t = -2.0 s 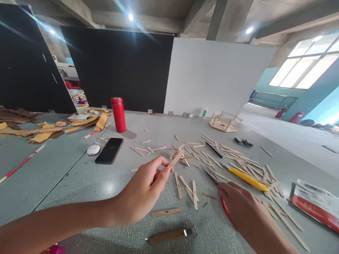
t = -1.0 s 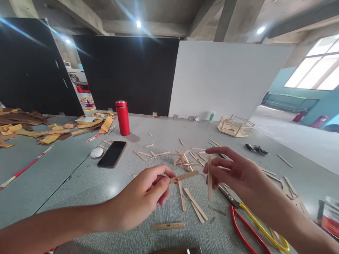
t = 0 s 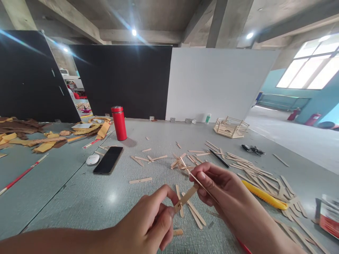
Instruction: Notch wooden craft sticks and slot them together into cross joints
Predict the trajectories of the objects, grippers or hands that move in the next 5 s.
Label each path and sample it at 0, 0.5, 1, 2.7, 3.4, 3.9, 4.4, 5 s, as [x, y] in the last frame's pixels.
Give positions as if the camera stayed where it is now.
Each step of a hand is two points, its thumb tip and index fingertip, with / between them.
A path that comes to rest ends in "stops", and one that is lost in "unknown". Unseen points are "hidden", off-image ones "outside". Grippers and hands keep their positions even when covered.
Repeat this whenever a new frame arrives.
notched wooden craft stick: [184, 200] [185, 207] [180, 200] [181, 204] [180, 202] [164, 173] [162, 179] [162, 179]
notched wooden craft stick: hidden hidden hidden [173, 205] [175, 204] [167, 180] stops
notched wooden craft stick: [179, 198] [179, 198] [179, 198] [179, 198] [179, 198] [179, 198] [180, 196] [190, 185]
left hand: [182, 207]/[179, 215] [190, 217]/[181, 220] [183, 208]/[178, 214] [184, 215]/[178, 226] [183, 216]/[181, 218] [168, 183]/[168, 184] [172, 186]/[165, 189] [170, 185]/[166, 186]
right hand: [193, 170]/[192, 182] [191, 174]/[190, 186] [194, 188]/[188, 186] [187, 223]/[178, 222] [185, 209]/[179, 208] [201, 174]/[200, 173] [180, 202]/[177, 196] [186, 185]/[188, 185]

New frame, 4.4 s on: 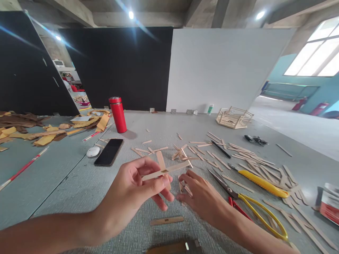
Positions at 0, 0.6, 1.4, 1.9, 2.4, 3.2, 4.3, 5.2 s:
notched wooden craft stick: [163, 169] [163, 170] [165, 172] [162, 172] [170, 186] [172, 197] [175, 207] [175, 207]
notched wooden craft stick: [165, 171] [166, 170] [167, 172] [164, 171] [162, 185] [172, 191] [176, 205] [176, 203]
notched wooden craft stick: [181, 186] [192, 175] [195, 172] stops
notched wooden craft stick: [198, 207] [198, 207] [197, 207] [190, 200] hidden hidden hidden hidden
left hand: [174, 177]/[166, 179] [172, 176]/[167, 176] [173, 177]/[168, 178] [172, 176]/[169, 181] [179, 186]/[180, 194] [182, 195]/[187, 204] [186, 211]/[197, 220] [182, 209]/[192, 216]
right hand: [181, 192]/[179, 186] [187, 175]/[189, 175] [203, 198]/[204, 202] [200, 199]/[195, 203] [203, 173]/[204, 175] [197, 194]/[209, 207] [200, 208]/[211, 216] [208, 203]/[206, 210]

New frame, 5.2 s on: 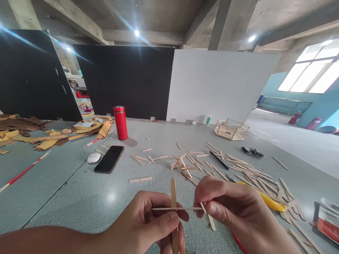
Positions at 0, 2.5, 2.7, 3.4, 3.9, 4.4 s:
notched wooden craft stick: [174, 213] [168, 223] [168, 222] [168, 217] [167, 218] [168, 221]
notched wooden craft stick: [203, 207] hidden [188, 250] [195, 241] [191, 246] [192, 248]
left hand: [180, 214]/[189, 223] [182, 237]/[188, 253] [182, 234]/[189, 252] [178, 223]/[187, 243] [179, 227]/[187, 248] [181, 232]/[182, 246]

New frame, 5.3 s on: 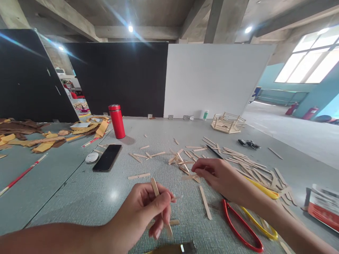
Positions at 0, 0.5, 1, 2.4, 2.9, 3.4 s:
notched wooden craft stick: [161, 206] [160, 203] [160, 203] [158, 206] [162, 211] [169, 206]
notched wooden craft stick: [173, 200] [172, 197] [172, 197] hidden hidden [161, 201]
notched wooden craft stick: [195, 179] [191, 178] [190, 178] [173, 231] [165, 225] [174, 207]
notched wooden craft stick: [192, 176] hidden hidden [181, 178] stops
left hand: [174, 192]/[174, 206] [172, 189]/[172, 203] [172, 189]/[172, 204] [172, 210]/[173, 224] [168, 195]/[171, 207] [177, 215]/[172, 183]
right hand: [194, 169]/[193, 176] [189, 175]/[189, 171] [186, 176]/[187, 174] [179, 226]/[183, 229] [170, 217]/[166, 220] [177, 202]/[173, 205]

